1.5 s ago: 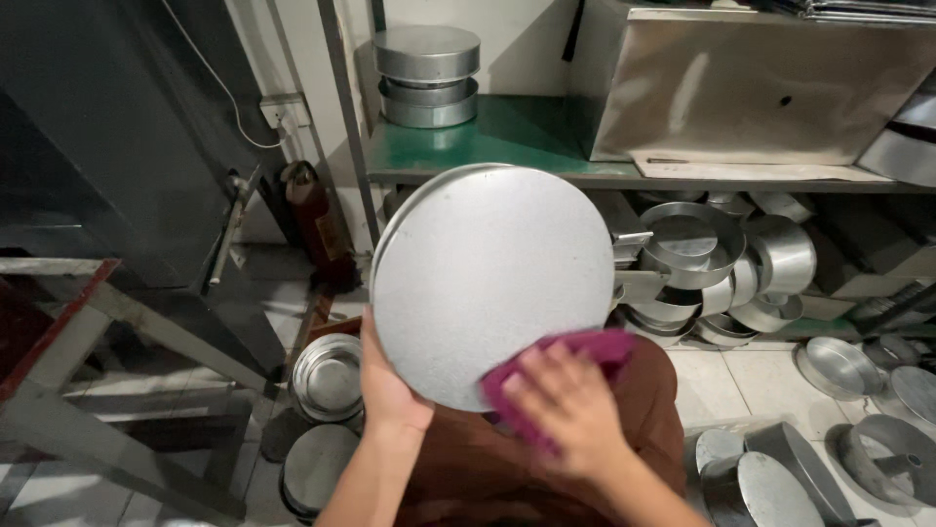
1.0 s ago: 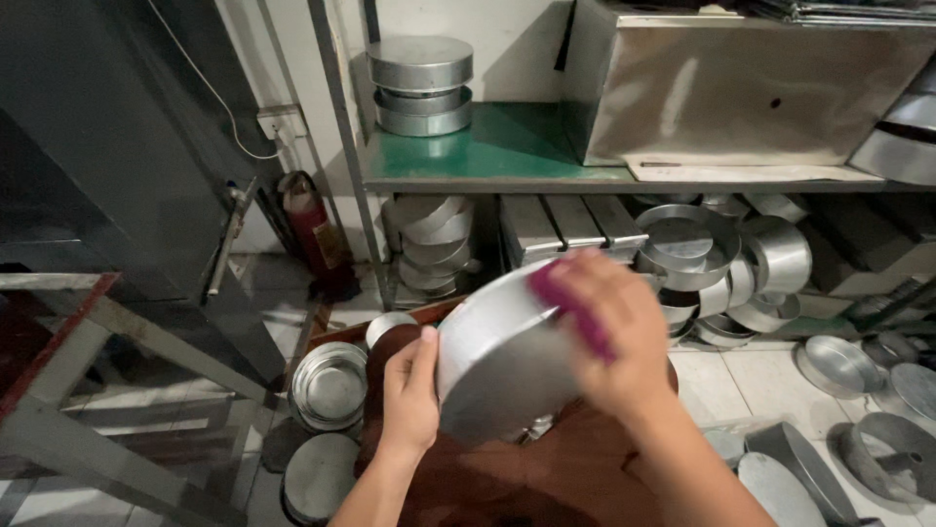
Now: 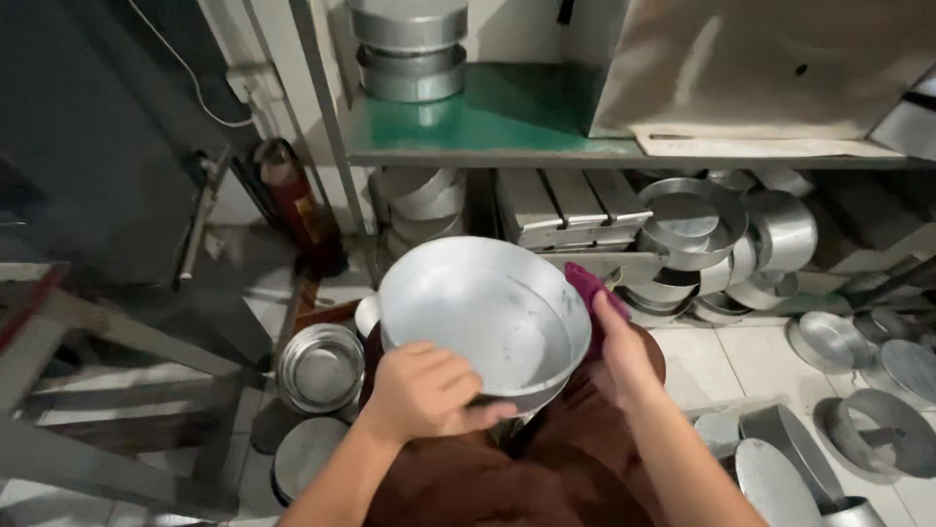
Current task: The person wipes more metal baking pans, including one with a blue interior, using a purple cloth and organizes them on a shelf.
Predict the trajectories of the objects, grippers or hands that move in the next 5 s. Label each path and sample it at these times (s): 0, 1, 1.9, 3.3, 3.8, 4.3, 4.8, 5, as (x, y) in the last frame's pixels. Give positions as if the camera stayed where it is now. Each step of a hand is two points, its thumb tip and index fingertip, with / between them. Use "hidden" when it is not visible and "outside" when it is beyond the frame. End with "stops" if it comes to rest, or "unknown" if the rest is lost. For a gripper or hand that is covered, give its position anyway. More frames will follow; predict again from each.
large round aluminum pan: (484, 322) outside outside outside stops
purple cloth: (594, 297) outside outside (555, 319) (584, 277) (605, 234) (605, 238) (600, 240)
left hand: (515, 410)/(452, 401) (427, 51)/outside outside (515, 323)/(514, 308) (469, 381)/(463, 368) (474, 423)/(472, 411) (419, 369)/(404, 369) (409, 386)/(405, 390)
right hand: (595, 294)/(578, 297) outside outside (578, 310)/(570, 306) (605, 257)/(600, 265) (614, 220)/(613, 227) (616, 222)/(615, 229) (609, 227)/(609, 235)

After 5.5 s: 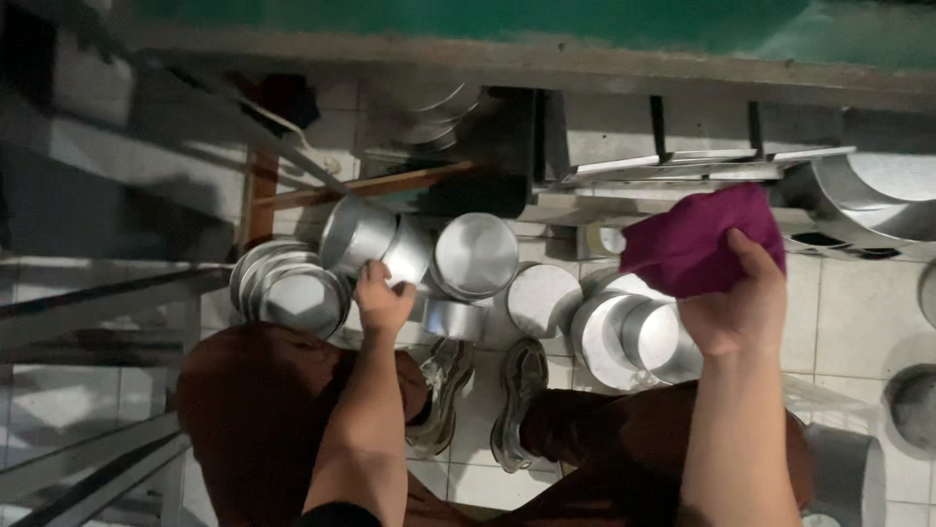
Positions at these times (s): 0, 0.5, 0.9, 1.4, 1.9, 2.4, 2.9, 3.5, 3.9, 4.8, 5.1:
purple cloth: (702, 243) (699, 245) (690, 242) (677, 238) (674, 261) (653, 267) (594, 272) (584, 273) (599, 288) (536, 304) (546, 306)
metal pan with blue interior: (404, 255) (403, 268) (397, 277) (391, 271) (455, 263) (530, 284) (493, 282) (508, 326) (497, 359) (451, 322) (463, 344)
medium aluminum pan: (388, 246) (383, 245) (382, 261) (380, 288) (377, 327) stops
left hand: (401, 286)/(388, 279) (384, 252)/(363, 260) (350, 250)/(354, 260) (337, 217)/(349, 240) (379, 191)/(397, 202) (502, 242)/(490, 216) (463, 252)/(446, 235) (513, 278)/(464, 309) (495, 276)/(456, 321) (439, 261)/(427, 314) (451, 263)/(421, 320)
right hand: (728, 236)/(727, 213) (726, 239)/(728, 215) (716, 236)/(718, 211) (707, 231)/(703, 206) (728, 244)/(714, 227) (626, 279)/(629, 254) (584, 253)/(592, 252) (572, 293)/(589, 236) (582, 307)/(591, 256) (496, 360)/(495, 306) (521, 332)/(543, 283)

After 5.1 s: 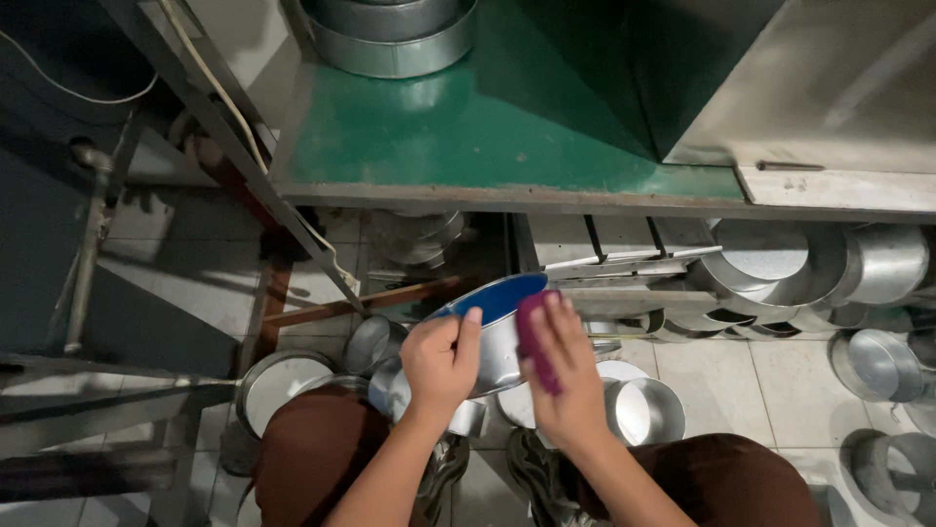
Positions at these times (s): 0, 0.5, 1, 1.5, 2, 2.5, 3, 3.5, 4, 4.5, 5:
purple cloth: (538, 337) (522, 346) (539, 351) (561, 338) (542, 342) (561, 360) (595, 341) (531, 357) (544, 347) (524, 332) (527, 342)
metal pan with blue interior: (497, 334) (491, 319) (490, 328) (499, 342) (491, 339) (496, 340) (535, 363) (494, 334) (490, 335) (479, 320) (480, 320)
left hand: (471, 313)/(449, 359) (451, 306)/(433, 353) (446, 307)/(434, 350) (458, 310)/(431, 349) (448, 305)/(428, 345) (443, 306)/(419, 343) (515, 352)/(503, 338) (465, 307)/(446, 351) (462, 308)/(443, 353) (449, 304)/(433, 350) (432, 299)/(430, 345)
right hand: (522, 362)/(535, 317) (504, 391)/(500, 353) (540, 380)/(527, 354) (549, 357)/(555, 313) (537, 387)/(534, 346) (563, 387)/(555, 351) (578, 335)/(569, 321) (530, 402)/(513, 351) (526, 370)/(535, 326) (502, 393)/(503, 351) (516, 385)/(518, 351)

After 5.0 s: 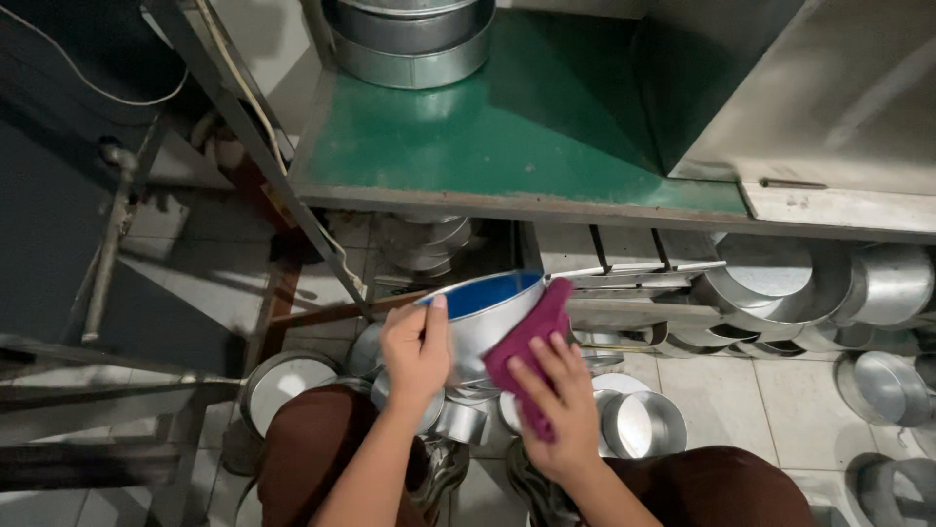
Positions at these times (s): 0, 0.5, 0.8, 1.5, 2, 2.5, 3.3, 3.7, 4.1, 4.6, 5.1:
purple cloth: (532, 348) (553, 349) (539, 358) (538, 337) (532, 335) (548, 340) (519, 343) (559, 319) (583, 309) (587, 379) (611, 401)
metal pan with blue interior: (487, 325) (492, 337) (491, 330) (516, 307) (512, 311) (519, 322) (526, 322) (535, 350) (535, 349) (525, 340) (510, 335)
left hand: (441, 303)/(437, 348) (444, 307)/(430, 352) (439, 302)/(433, 351) (429, 286)/(460, 301) (429, 286)/(462, 299) (431, 296)/(467, 303) (437, 297)/(476, 305) (479, 311)/(484, 355) (485, 324)/(481, 367) (445, 303)/(455, 359) (436, 297)/(474, 302)
right hand: (521, 390)/(523, 356) (543, 371)/(553, 324) (534, 392)/(531, 353) (485, 404)/(496, 354) (506, 399)/(497, 366) (524, 375)/(542, 371) (490, 399)/(496, 351) (527, 370)/(537, 323) (593, 354)/(569, 323) (604, 314)/(581, 307) (612, 302)/(571, 313)

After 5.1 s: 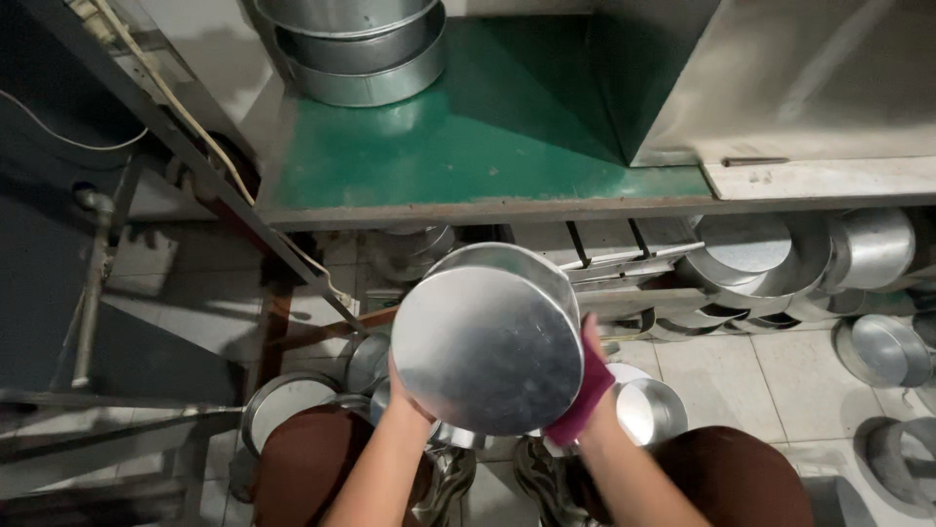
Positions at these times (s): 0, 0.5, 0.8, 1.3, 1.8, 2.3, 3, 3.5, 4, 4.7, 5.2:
purple cloth: (588, 395) (562, 395) (530, 395) (584, 367) (515, 328) (513, 337) (521, 348) (493, 352) (507, 326) (520, 360) (518, 336)
metal pan with blue interior: (487, 340) (523, 331) (515, 337) (506, 339) (541, 358) (534, 363) (528, 356) (532, 359) (533, 356) (528, 352) (538, 365)
left hand: (411, 309)/(453, 310) (431, 311)/(454, 313) (477, 341)/(443, 311) (493, 353)/(444, 305) (503, 365)/(478, 306) (493, 368)/(473, 304) (488, 373)/(467, 303) (477, 365)/(464, 306) (487, 370)/(467, 301) (483, 363)/(457, 301) (491, 371)/(475, 307)
right hand: (578, 298)/(544, 311) (571, 354)/(572, 384) (547, 349)/(544, 397) (605, 308)/(577, 312) (505, 353)/(510, 326) (503, 402)/(499, 347) (498, 374)/(535, 329) (520, 403)/(465, 377) (493, 385)/(499, 336) (544, 336)/(526, 331) (531, 377)/(502, 336)

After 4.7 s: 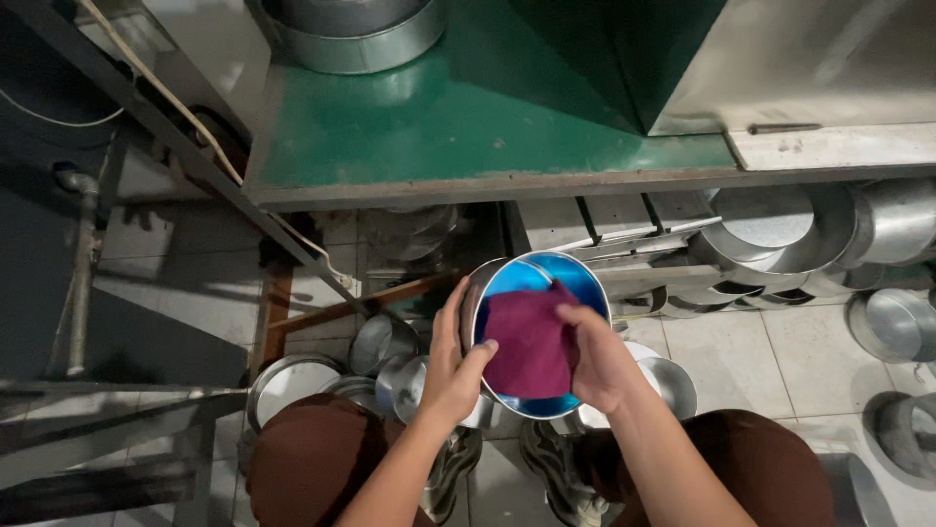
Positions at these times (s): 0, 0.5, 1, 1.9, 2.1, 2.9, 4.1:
purple cloth: (529, 341) (527, 316) (531, 314) (536, 354) (504, 378) (547, 299) (531, 336)
metal pan with blue interior: (538, 334) (549, 347) (548, 345) (533, 334) (524, 330) (552, 344) (519, 344)
left hand: (491, 346)/(463, 281) (500, 354)/(482, 287) (502, 358)/(481, 283) (500, 351)/(479, 278) (492, 339)/(471, 277) (512, 340)/(501, 286) (478, 312)/(477, 273)
right hand: (554, 316)/(535, 310) (540, 357)/(510, 316) (552, 349)/(528, 308) (530, 393)/(501, 374) (500, 378)/(483, 367) (573, 291)/(561, 293) (550, 353)/(537, 325)

